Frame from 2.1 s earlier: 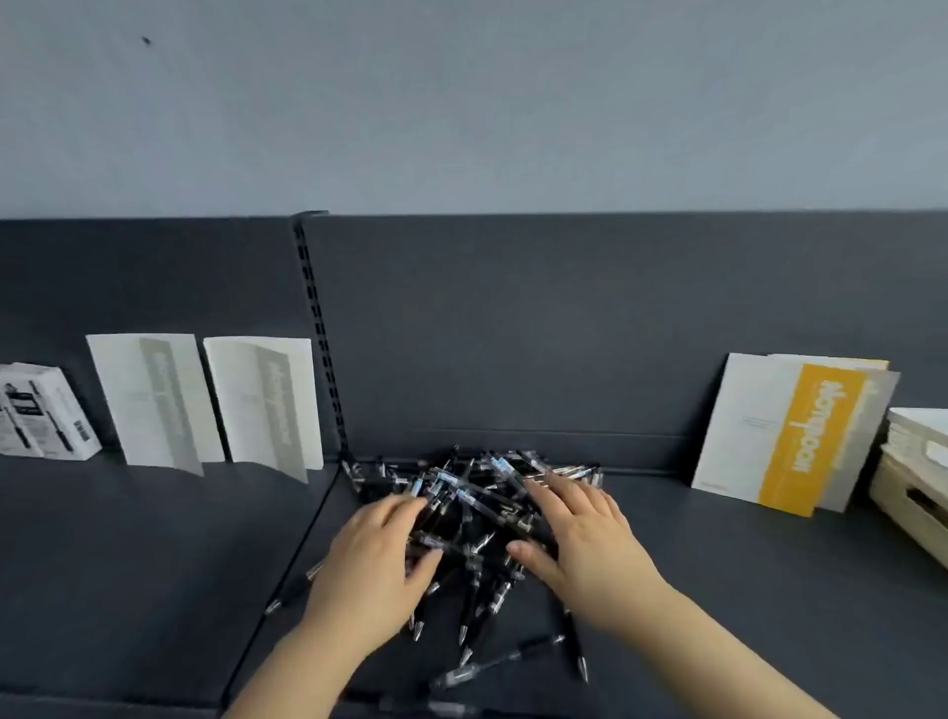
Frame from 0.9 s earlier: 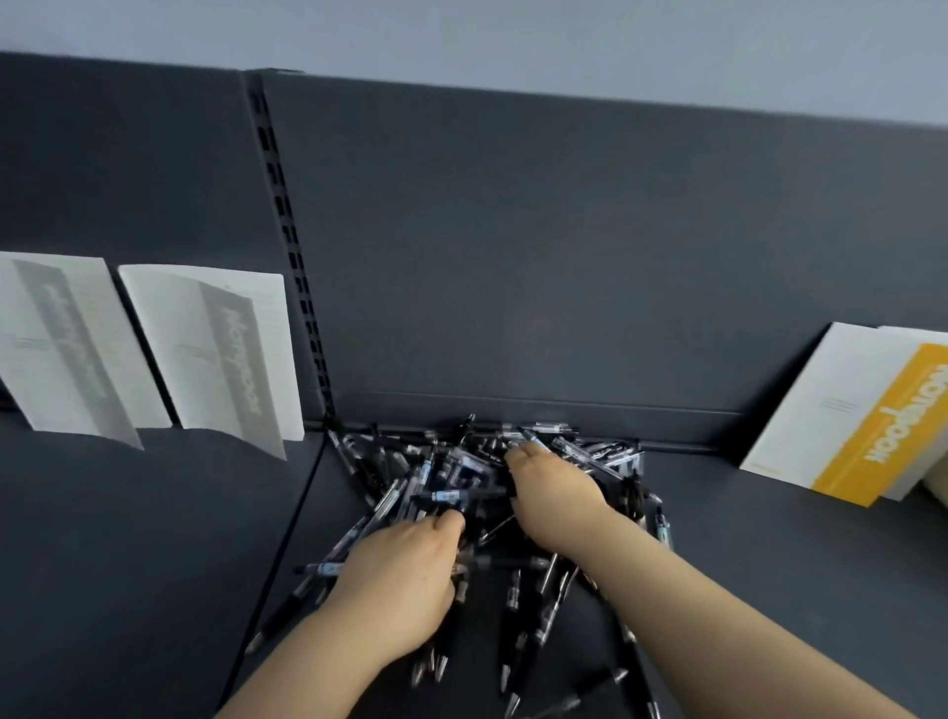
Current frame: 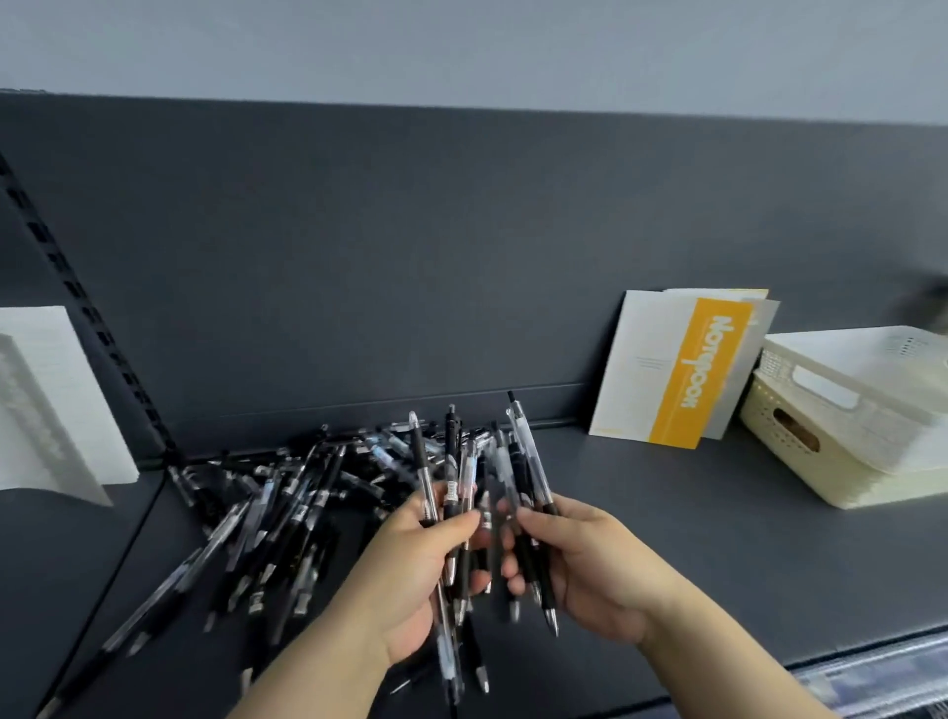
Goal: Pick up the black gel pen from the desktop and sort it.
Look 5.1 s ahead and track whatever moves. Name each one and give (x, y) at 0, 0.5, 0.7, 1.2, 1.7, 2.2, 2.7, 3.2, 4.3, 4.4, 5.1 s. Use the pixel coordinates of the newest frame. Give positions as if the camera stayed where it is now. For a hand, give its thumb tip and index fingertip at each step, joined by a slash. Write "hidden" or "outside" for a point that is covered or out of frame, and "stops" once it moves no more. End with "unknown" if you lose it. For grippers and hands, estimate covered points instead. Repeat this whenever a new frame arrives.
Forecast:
pair of clear gel pens: (526, 467) (805, 461) (864, 460) (934, 464) (926, 429) (855, 434) (854, 465) outside outside (936, 456) (683, 481)
clear gel pen with black grip: hidden hidden hidden hidden hidden hidden (767, 479) (804, 485) (799, 466) (792, 479) (678, 478)
clear gel pen with black grip: (425, 477) (581, 471) (601, 473) (629, 473) (625, 478) (617, 467) (635, 476) (663, 476) (606, 483) (608, 487) (556, 469)
clear gel pen with black grip: (444, 630) (635, 608) (658, 600) (695, 602) (703, 594) (685, 588) (697, 600) (720, 612) (665, 610) (667, 615) (618, 593)
black gel pen: hidden hidden hidden hidden hidden (713, 509) (730, 525) (761, 535) (691, 531) (693, 536) (650, 520)
black gel pen: hidden hidden hidden hidden hidden (640, 469) (659, 479) (692, 481) (632, 487) (634, 489) (587, 472)
left hand: (483, 515)/(487, 496) (638, 496)/(632, 485) (654, 497)/(643, 491) (667, 482)/(670, 480) (662, 478)/(662, 472) (658, 477)/(657, 479) (675, 488)/(673, 492) (692, 488)/(704, 488) (649, 486)/(644, 490) (652, 489)/(647, 492) (600, 471)/(595, 468)
right hand: (508, 516)/(491, 514) (646, 504)/(627, 528) (668, 506)/(659, 528) (678, 511)/(648, 490) (676, 501)/(657, 493) (710, 488)/(697, 488) (764, 506)/(744, 455) (695, 496)/(672, 493) (740, 471)/(735, 463) (739, 483)/(732, 461) (606, 515)/(585, 466)

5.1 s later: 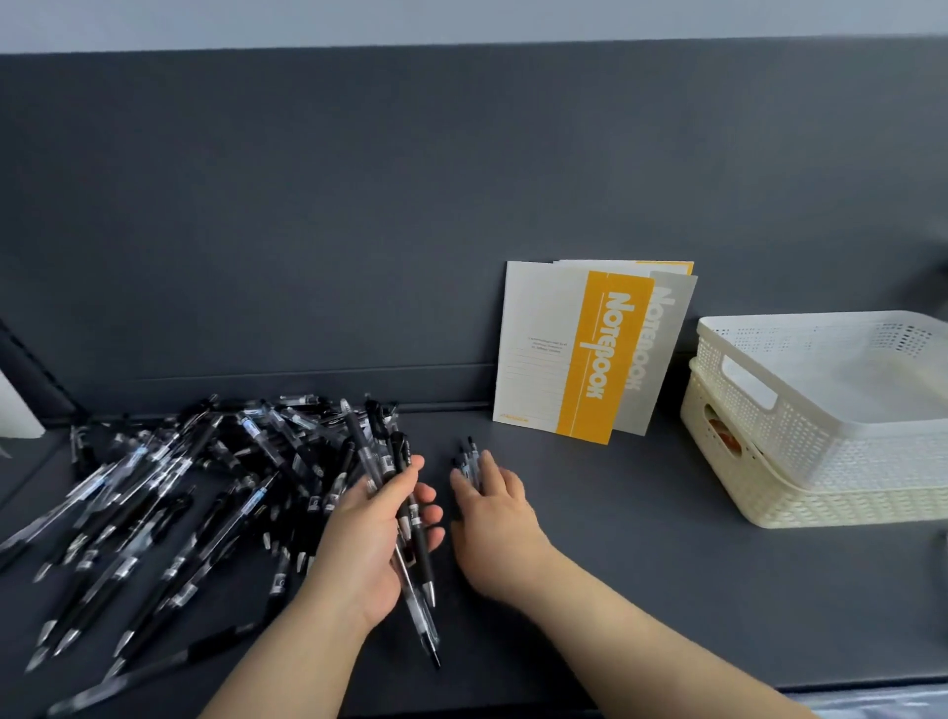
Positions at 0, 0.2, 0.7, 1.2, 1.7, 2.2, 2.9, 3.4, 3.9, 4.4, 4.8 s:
pair of clear gel pens: (465, 482) (453, 484) (481, 491) (481, 491) (481, 491) (481, 491) (481, 491) (481, 491) (488, 516) (493, 506) (493, 506)
clear gel pen with black grip: (477, 477) (469, 475) (533, 487) (533, 487) (533, 487) (533, 487) (516, 496) (518, 497) (501, 502) (508, 496) (508, 496)
clear gel pen with black grip: (366, 457) (365, 473) (541, 493) (485, 488) (542, 500) (528, 500) (523, 502) (547, 506) (518, 501) (532, 506) (532, 506)
clear gel pen with black grip: (412, 596) (404, 616) (502, 641) (498, 610) (490, 629) (454, 522) (448, 502) (453, 513) (475, 518) hidden hidden
black gel pen: (416, 522) (404, 533) (570, 511) (663, 519) (707, 502) (707, 502) (707, 502) (681, 484) (697, 494) stops
black gel pen: (385, 463) (382, 478) (555, 506) (655, 523) (661, 524) (668, 525) (668, 525) (651, 491) (660, 491) stops
left hand: (424, 462)/(431, 459) (423, 475)/(429, 474) (572, 526)/(589, 526) (507, 470)/(542, 485) (538, 507)/(566, 535) (450, 463)/(446, 444) (447, 515)/(431, 515) (433, 513)/(461, 490) (468, 512)/(484, 474) (277, 496)/(227, 471) (289, 526)/(248, 480)
right hand: (460, 510)/(456, 454) (451, 499)/(459, 448) (568, 454)/(544, 478) (639, 488)/(645, 476) (537, 439)/(552, 459) (572, 528)/(518, 510) (518, 499)/(508, 466) (652, 476)/(640, 458) (510, 501)/(501, 486) (379, 504)/(379, 498) (288, 519)/(325, 453)

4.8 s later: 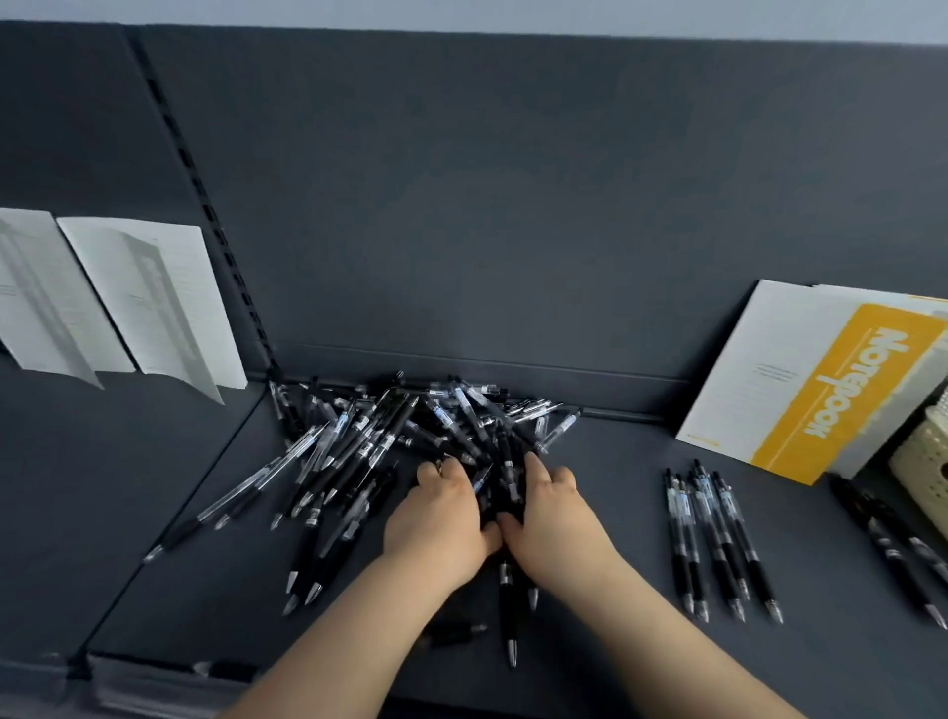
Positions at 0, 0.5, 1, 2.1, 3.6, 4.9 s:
bunch of black gel pens: (518, 519) (570, 518) (569, 520) (674, 522) (885, 537) (878, 556)
handful of mixed gel pens: (452, 504) (415, 511) (376, 504) (534, 549) (698, 568) (695, 540)
left hand: (498, 518)/(451, 463) (444, 477)/(433, 431) (408, 465)/(418, 452) (591, 472)/(605, 467) (735, 490)/(752, 484) (722, 498)/(737, 516)
right hand: (498, 511)/(525, 448) (544, 509)/(535, 482) (534, 482)/(537, 490) (640, 503)/(657, 517) (908, 536)/(879, 506) (883, 536)/(892, 536)

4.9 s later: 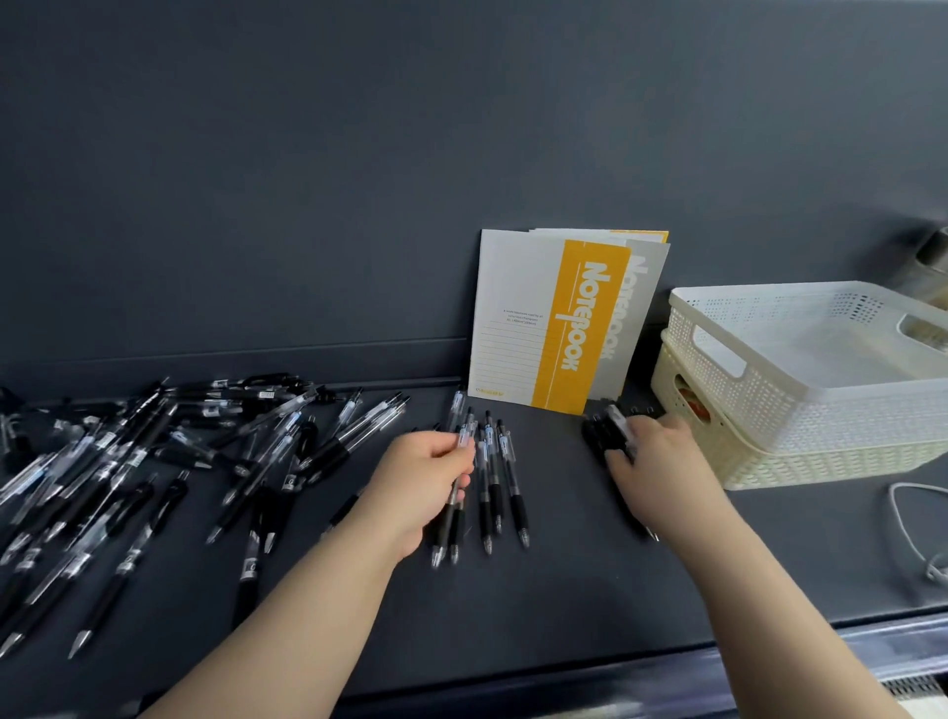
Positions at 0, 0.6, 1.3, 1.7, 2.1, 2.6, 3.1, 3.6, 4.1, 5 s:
bunch of black gel pens: (625, 467) (659, 468) stops
small bunch of clear gel pens: (355, 437) (379, 423) (351, 424) (351, 424) (351, 424) (355, 431) (422, 469) (457, 474) stops
pair of black gel pens: hidden hidden hidden hidden (256, 505) (256, 505) (256, 505) (256, 505) (240, 539) (279, 545)
bunch of clear blue-label gel pens: hidden hidden hidden hidden hidden hidden hidden (257, 439) (257, 442) (233, 439)
left hand: (470, 444)/(482, 458) (399, 437)/(387, 425) (381, 475)/(355, 466) (426, 465)/(400, 447) (429, 464)/(424, 467) (353, 463)/(338, 454) (430, 471)/(416, 480) (461, 496)/(456, 469) (222, 477)/(219, 470) (230, 487)/(241, 462)
right hand: (612, 449)/(621, 447) (520, 467)/(511, 439) (413, 459)/(414, 438) (436, 513)/(446, 517) (508, 452)/(516, 451) (417, 454)/(420, 415) (491, 462)/(490, 432) (483, 466)/(489, 426) (284, 470)/(279, 465) (293, 529)/(306, 475)

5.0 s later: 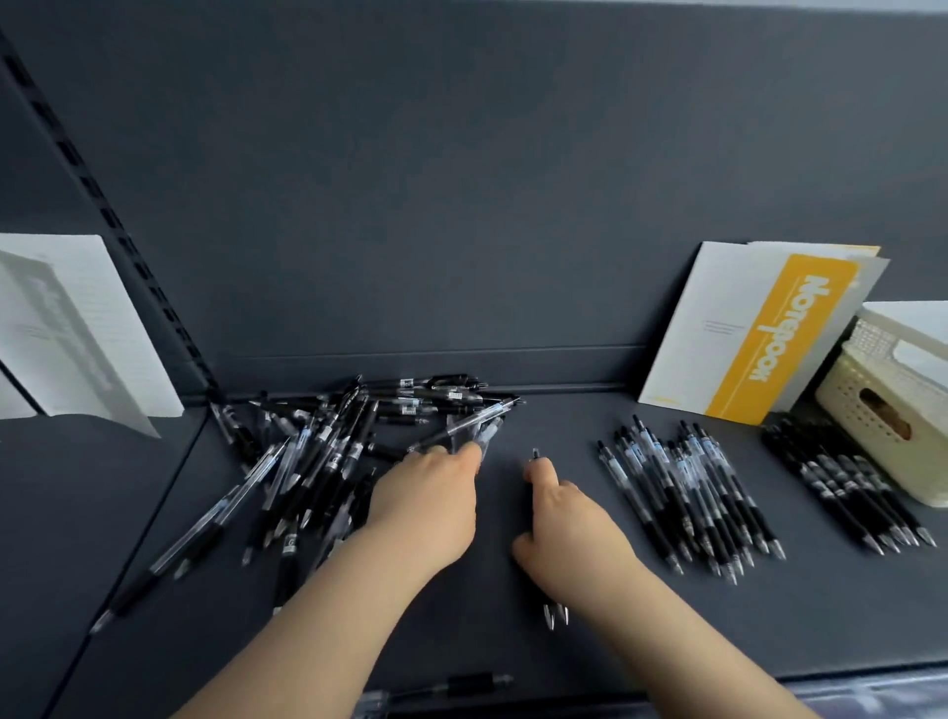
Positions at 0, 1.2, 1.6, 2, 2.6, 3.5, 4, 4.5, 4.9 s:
pair of black gel pens: (545, 541) (849, 488) (861, 474) (899, 483) (899, 483) hidden hidden hidden hidden
bunch of clear blue-label gel pens: (467, 437) (636, 473) (707, 475) (721, 483) (685, 494) (672, 485) stops
handful of mostly black gel pens: hidden hidden hidden (424, 549) (424, 549) (351, 562) (335, 550) (279, 500) (307, 469)
black gel pen: hidden hidden hidden hidden hidden hidden hidden (391, 462) (370, 465)
left hand: (469, 483)/(472, 460) (664, 462)/(673, 456) (732, 463)/(738, 454) (742, 474)/(749, 454) (661, 482)/(661, 495) (372, 508)/(367, 481) (391, 547)/(355, 498) (319, 442)/(301, 431) (355, 459)/(331, 455)
right hand: (531, 527)/(528, 475) (818, 469)/(847, 487) (847, 449)/(840, 431) (733, 491)/(735, 457) (730, 486)/(718, 470) (450, 566)/(419, 549) (421, 534)/(400, 542) (398, 486)/(391, 463) (360, 490)/(360, 456)

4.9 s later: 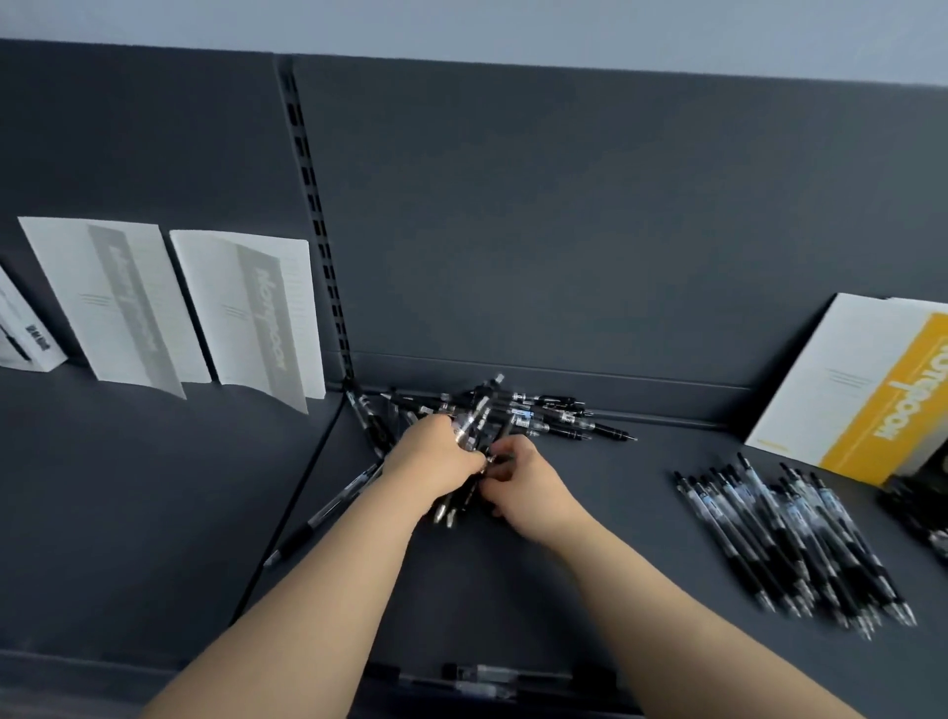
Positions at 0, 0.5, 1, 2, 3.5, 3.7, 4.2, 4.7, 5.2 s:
handful of mostly black gel pens: (464, 452) (559, 491) (762, 521) outside outside outside outside outside outside
black gel pen: (493, 463) (621, 458) (735, 522) (903, 526) hidden hidden hidden hidden hidden
clear gel pen with black grip: hidden hidden hidden hidden outside outside outside (939, 535) outside
left hand: (479, 456)/(457, 449) (563, 468)/(572, 461) (715, 501)/(734, 497) (907, 556)/(910, 537) outside outside (922, 499)/(940, 489) outside outside
right hand: (484, 484)/(484, 454) (598, 483)/(597, 461) (745, 520)/(703, 496) (886, 501)/(895, 441) (945, 533)/outside outside outside (943, 550)/(938, 534) outside

